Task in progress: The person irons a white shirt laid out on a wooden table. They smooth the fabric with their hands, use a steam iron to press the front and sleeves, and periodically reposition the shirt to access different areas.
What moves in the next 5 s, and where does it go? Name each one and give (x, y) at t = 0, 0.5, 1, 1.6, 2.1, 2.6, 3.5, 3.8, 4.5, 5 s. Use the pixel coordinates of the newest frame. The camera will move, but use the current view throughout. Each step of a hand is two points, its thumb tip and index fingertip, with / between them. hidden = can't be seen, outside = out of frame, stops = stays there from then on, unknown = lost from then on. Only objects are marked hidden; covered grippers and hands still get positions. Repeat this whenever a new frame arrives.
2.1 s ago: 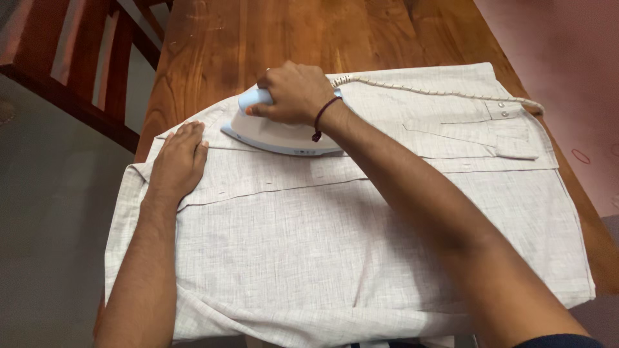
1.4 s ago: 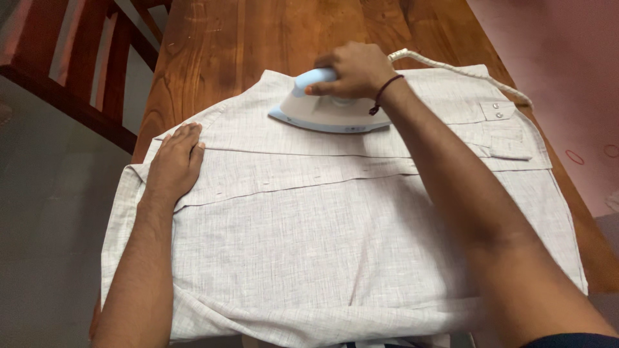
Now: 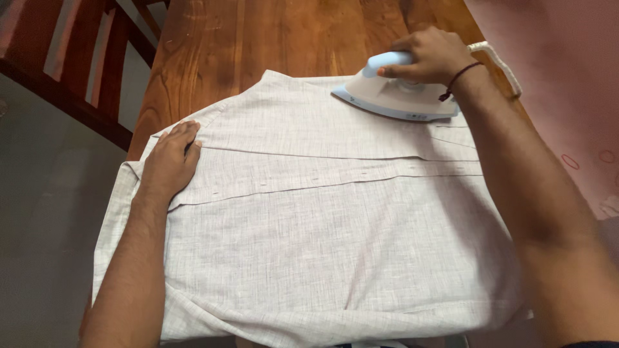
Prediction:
white and blue steam iron: (398, 96) (449, 93) (435, 93) (296, 131) (267, 137) (291, 139) (339, 111) (353, 95) (417, 90) (430, 92)
right hand: (380, 77)/(397, 53) (436, 73)/(456, 48) (418, 72)/(438, 45) (266, 114)/(278, 96) (231, 121)/(251, 103) (258, 120)/(284, 108) (314, 92)/(330, 72) (332, 76)/(345, 53) (401, 65)/(420, 45) (417, 69)/(436, 45)

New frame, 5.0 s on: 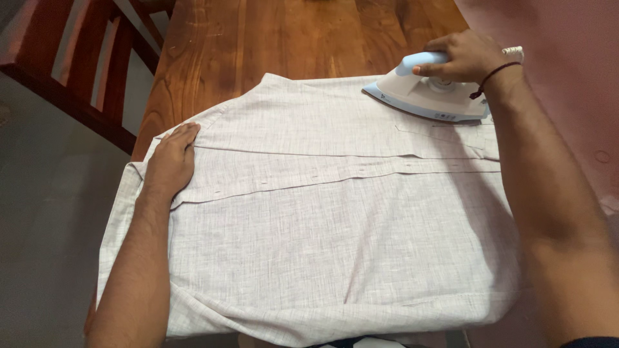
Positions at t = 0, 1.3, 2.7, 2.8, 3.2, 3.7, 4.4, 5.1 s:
white and blue steam iron: (427, 97) (288, 130) (359, 66) (358, 65) (348, 65) stops
white button-up shirt: (330, 205) (330, 205) (330, 205) (330, 205) (330, 205) (326, 196) (321, 180) (329, 183)
left hand: (190, 142)/(199, 126) (191, 141)/(199, 123) (189, 137)/(198, 121) (190, 139)/(200, 122) (217, 134)/(223, 121) (255, 151)/(247, 122) (250, 137)/(240, 109) (178, 270)/(170, 257)
right hand: (414, 75)/(432, 51) (259, 113)/(277, 100) (413, 57)/(375, 70) (409, 61)/(375, 70) (401, 117)/(412, 100) (410, 133)/(418, 103) (399, 112)/(405, 84) (363, 142)/(364, 134)

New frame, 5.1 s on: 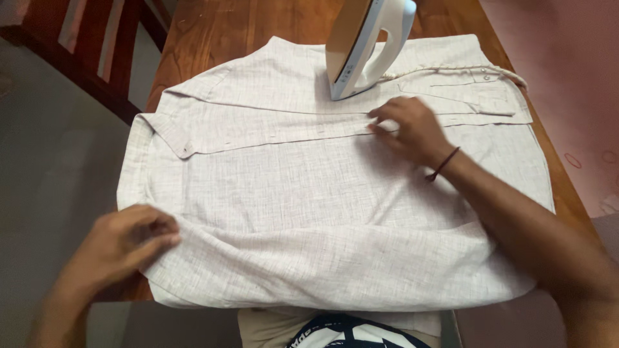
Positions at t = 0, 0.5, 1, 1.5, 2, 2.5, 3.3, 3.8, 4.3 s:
white button-up shirt: (334, 167) (332, 169) (332, 171) (333, 171) (335, 167) (339, 168) (337, 164) (340, 163) (334, 151)
left hand: (183, 240)/(175, 228) (166, 283)/(166, 266) (167, 274)/(168, 264) (201, 171)/(193, 164) (218, 126)/(211, 123) (200, 137)/(196, 133) (183, 156)/(186, 143) (157, 138)/(155, 141) (190, 139)/(172, 143)
right hand: (370, 129)/(372, 120) (288, 256)/(262, 235) (287, 241)/(264, 239) (262, 253)/(225, 247) (281, 231)/(299, 202) (401, 185)/(428, 176) (538, 152)/(536, 141) (581, 120)/(585, 118) (506, 103)/(515, 96)

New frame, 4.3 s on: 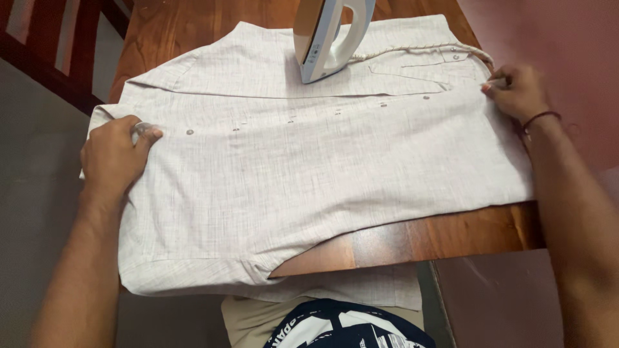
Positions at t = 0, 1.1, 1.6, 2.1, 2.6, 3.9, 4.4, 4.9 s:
left hand: (161, 135)/(142, 139) (227, 166)/(222, 150) (270, 207)/(260, 167) (216, 201)/(191, 165) (262, 183)/(242, 145) (180, 194)/(168, 175) (141, 254)/(119, 234) (157, 201)/(169, 185)
right hand: (483, 89)/(491, 82) (423, 127)/(438, 97) (322, 203)/(314, 161) (442, 152)/(455, 120) (385, 159)/(398, 129) (393, 156)/(402, 122) (283, 214)/(269, 180) (209, 263)/(169, 243)

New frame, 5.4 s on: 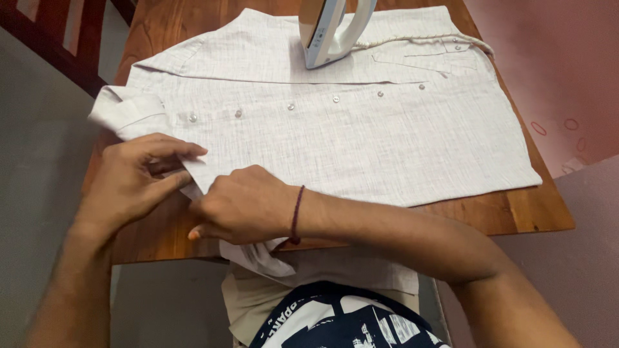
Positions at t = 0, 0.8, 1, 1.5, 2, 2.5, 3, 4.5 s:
left hand: (190, 174)/(200, 151) (208, 150)/(201, 146) (191, 143)/(183, 142) (177, 142)/(170, 142) (145, 168)/(138, 166) (150, 150)/(149, 175) (174, 151)/(166, 151) (165, 164)/(164, 154)
right hand: (195, 238)/(214, 218) (244, 182)/(241, 173) (257, 181)/(251, 171) (316, 210)/(298, 202) (545, 197)/(541, 195) (542, 76)/(546, 85) (433, 85)/(437, 69) (280, 249)/(273, 241)

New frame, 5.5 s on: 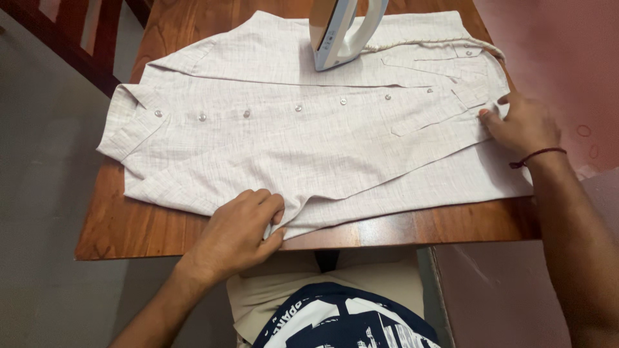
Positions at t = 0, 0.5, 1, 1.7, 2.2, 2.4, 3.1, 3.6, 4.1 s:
left hand: (281, 233)/(273, 221) (278, 239)/(269, 232) (273, 242)/(267, 237) (223, 171)/(214, 158) (207, 167)/(180, 170) (196, 165)/(176, 171) (272, 172)/(268, 143) (264, 196)/(252, 159) (232, 184)/(216, 149)
right hand: (480, 115)/(502, 106) (475, 124)/(497, 114) (472, 135)/(490, 123) (494, 124)/(509, 97) (354, 169)/(350, 129) (359, 173)/(353, 133) (302, 195)/(295, 152) (315, 200)/(311, 156) (436, 139)/(449, 109)

